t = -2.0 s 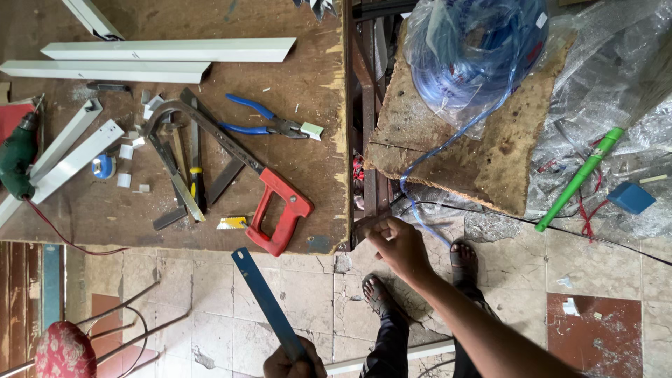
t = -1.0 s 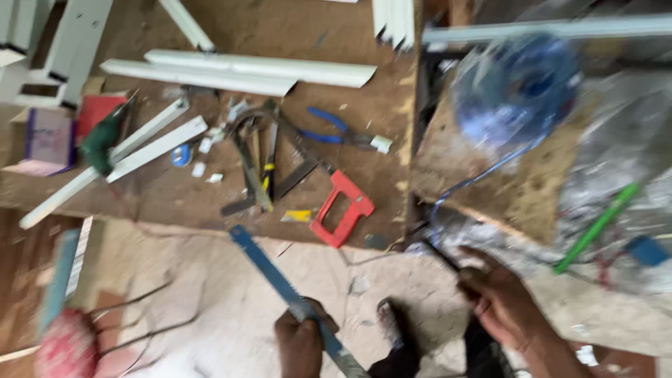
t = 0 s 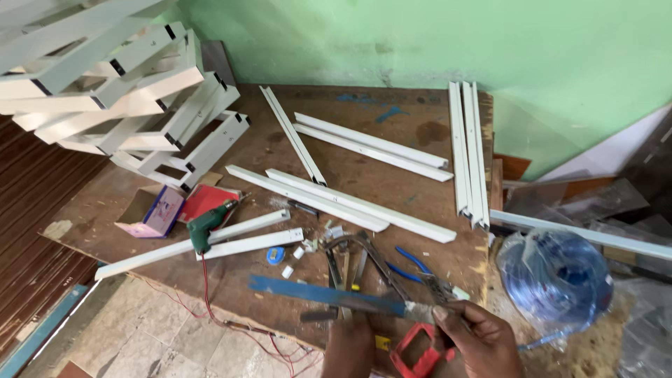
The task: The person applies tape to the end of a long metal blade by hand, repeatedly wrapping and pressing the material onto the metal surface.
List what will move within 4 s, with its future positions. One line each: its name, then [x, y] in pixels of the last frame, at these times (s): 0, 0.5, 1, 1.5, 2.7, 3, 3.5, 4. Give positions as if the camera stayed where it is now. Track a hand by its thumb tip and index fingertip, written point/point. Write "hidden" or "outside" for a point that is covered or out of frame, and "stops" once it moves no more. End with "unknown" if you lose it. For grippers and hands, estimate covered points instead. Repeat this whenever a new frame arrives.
long blue saw blade with taped end: [346, 300] [345, 289] [354, 267] hidden [308, 145] [311, 144] [292, 132] [387, 244]
small metal knife: [440, 301] [418, 252] [400, 285] [419, 269] [409, 215] [439, 251] [483, 302] [520, 345]
left hand: [368, 314]/[385, 310] [351, 296]/[358, 288] [353, 269]/[356, 262] [357, 267]/[358, 260] [342, 180]/[336, 181] [349, 181]/[343, 184] [330, 149]/[329, 154] [407, 243]/[412, 244]
right hand: [444, 313]/[436, 316] [418, 260]/[427, 223] [399, 298]/[402, 293] [419, 279]/[419, 283] [419, 235]/[417, 218] [405, 211]/[402, 196] [446, 253]/[436, 238] [522, 352]/[527, 346]

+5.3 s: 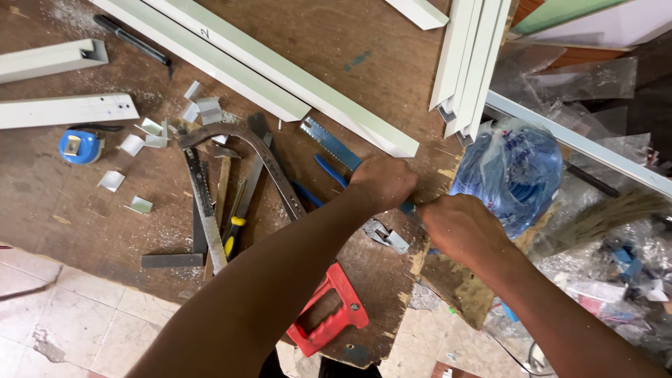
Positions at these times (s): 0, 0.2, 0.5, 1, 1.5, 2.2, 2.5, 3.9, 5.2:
long blue saw blade with taped end: [368, 175] [374, 175] [369, 173] [367, 179] [356, 220] [377, 350] outside outside outside
small metal knife: hidden hidden hidden [430, 215] [510, 281] [396, 337] [391, 357] outside hidden
left hand: [400, 187]/[400, 188] [399, 188]/[400, 187] [402, 187]/[401, 187] [400, 189]/[399, 189] [404, 188]/[400, 188] [393, 353]/[360, 351] outside/[352, 374] outside outside
right hand: [439, 228]/[439, 226] [461, 253]/[458, 250] [429, 217]/[434, 217] [445, 229]/[444, 229] [511, 272]/[501, 259] [411, 357]/[400, 351] [408, 376]/[394, 363] outside outside/[432, 363]

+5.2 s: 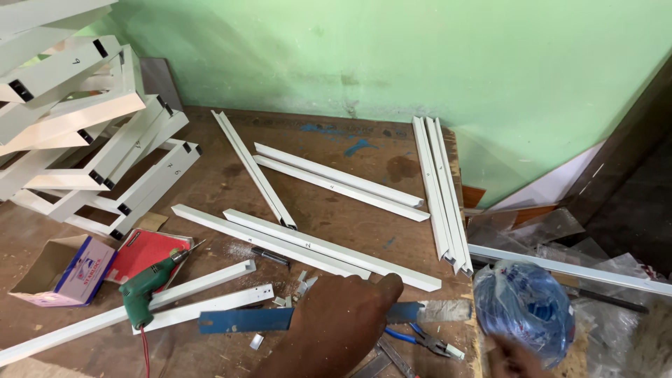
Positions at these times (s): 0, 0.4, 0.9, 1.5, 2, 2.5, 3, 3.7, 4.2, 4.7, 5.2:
long blue saw blade with taped end: [336, 316] [338, 319] [354, 321] [345, 324] [339, 298] [394, 212] [357, 216] [365, 216] [379, 223] [362, 207] [365, 210]
left hand: [375, 309]/[380, 300] [399, 317]/[398, 305] [418, 315]/[414, 304] [392, 311]/[391, 295] [401, 303]/[402, 295] [359, 233]/[298, 175] [341, 225]/[389, 241] [343, 234]/[398, 249] [347, 229]/[411, 251] [329, 209]/[393, 232] [337, 202]/[399, 234]
right hand: [486, 362]/[486, 356] [445, 324]/[449, 306] [463, 314]/[474, 300] [577, 297]/[566, 303] [491, 334]/[490, 324] [465, 297]/[473, 279] [443, 330]/[443, 309] [419, 342]/[427, 337] [433, 334]/[435, 323] [449, 342]/[450, 323] [413, 341]/[417, 315]

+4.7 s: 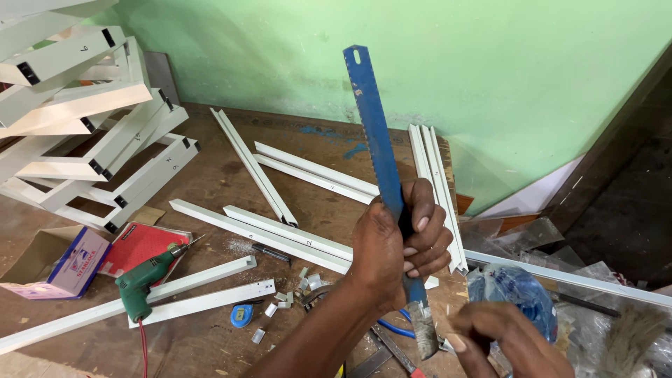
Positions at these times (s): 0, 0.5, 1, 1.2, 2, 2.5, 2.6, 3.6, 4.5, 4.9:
long blue saw blade with taped end: [392, 202] [395, 205] [404, 201] [412, 199] [400, 204] [402, 213] [398, 212] [377, 194] [395, 193] [398, 196]
left hand: [365, 201]/[418, 227] [372, 195]/[423, 229] [378, 200]/[431, 230] [383, 199]/[438, 233] [389, 172]/[423, 224] [389, 177]/[424, 225] [408, 185]/[420, 223] [397, 181]/[399, 198] [393, 168]/[422, 214] [414, 183]/[423, 215]
right hand: [457, 337]/[458, 320] [423, 336]/[427, 311] [435, 317]/[433, 302] [438, 318]/[441, 302] [450, 337]/[451, 315] [419, 338]/[431, 321] [427, 338]/[438, 325] [479, 364]/[485, 371] [430, 330]/[444, 303] [439, 336]/[452, 322]

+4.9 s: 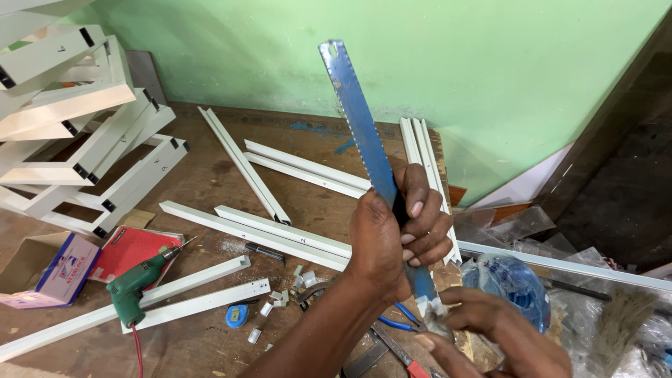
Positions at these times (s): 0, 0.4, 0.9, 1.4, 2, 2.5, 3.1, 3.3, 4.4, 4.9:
long blue saw blade with taped end: [386, 191] [383, 188] [380, 190] [384, 191] [386, 202] [391, 198] [398, 189] [397, 194] [372, 195] [385, 198]
left hand: [402, 177]/[412, 209] [399, 166]/[411, 210] [380, 157]/[407, 211] [389, 165]/[409, 211] [396, 173]/[407, 214] [397, 167]/[413, 214] [374, 193]/[427, 223] [376, 189]/[424, 221] [394, 176]/[397, 206] [385, 163]/[410, 215]
right hand: [432, 329]/[444, 315] [465, 322]/[478, 326] [494, 308]/[485, 304] [518, 314]/[527, 298] [628, 327]/[647, 295] [617, 351]/[626, 329] [439, 328]/[443, 307] [430, 330]/[438, 304] [449, 308]/[457, 301] [428, 306]/[430, 298]

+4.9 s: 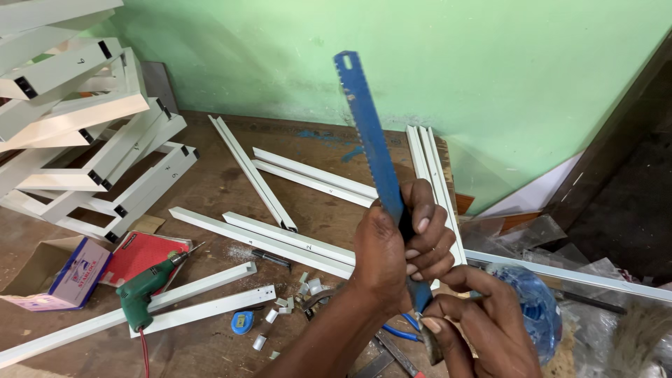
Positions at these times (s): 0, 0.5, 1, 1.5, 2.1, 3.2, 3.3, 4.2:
long blue saw blade with taped end: [392, 208] [373, 188] [388, 195] [392, 192] [394, 197] [384, 189] [383, 188] [369, 176]
left hand: [391, 174]/[416, 226] [391, 164]/[389, 195] [407, 175]/[407, 205] [406, 170]/[416, 211] [412, 181]/[416, 210] [388, 156]/[407, 200] [386, 156]/[408, 201] [381, 151]/[382, 175]
right hand: [434, 318]/[436, 310] [466, 360]/[467, 370] [460, 333]/[460, 325] [420, 349]/[434, 308] [411, 345]/[413, 323] [425, 312]/[428, 292] [423, 301]/[428, 286] [454, 347]/[447, 340]

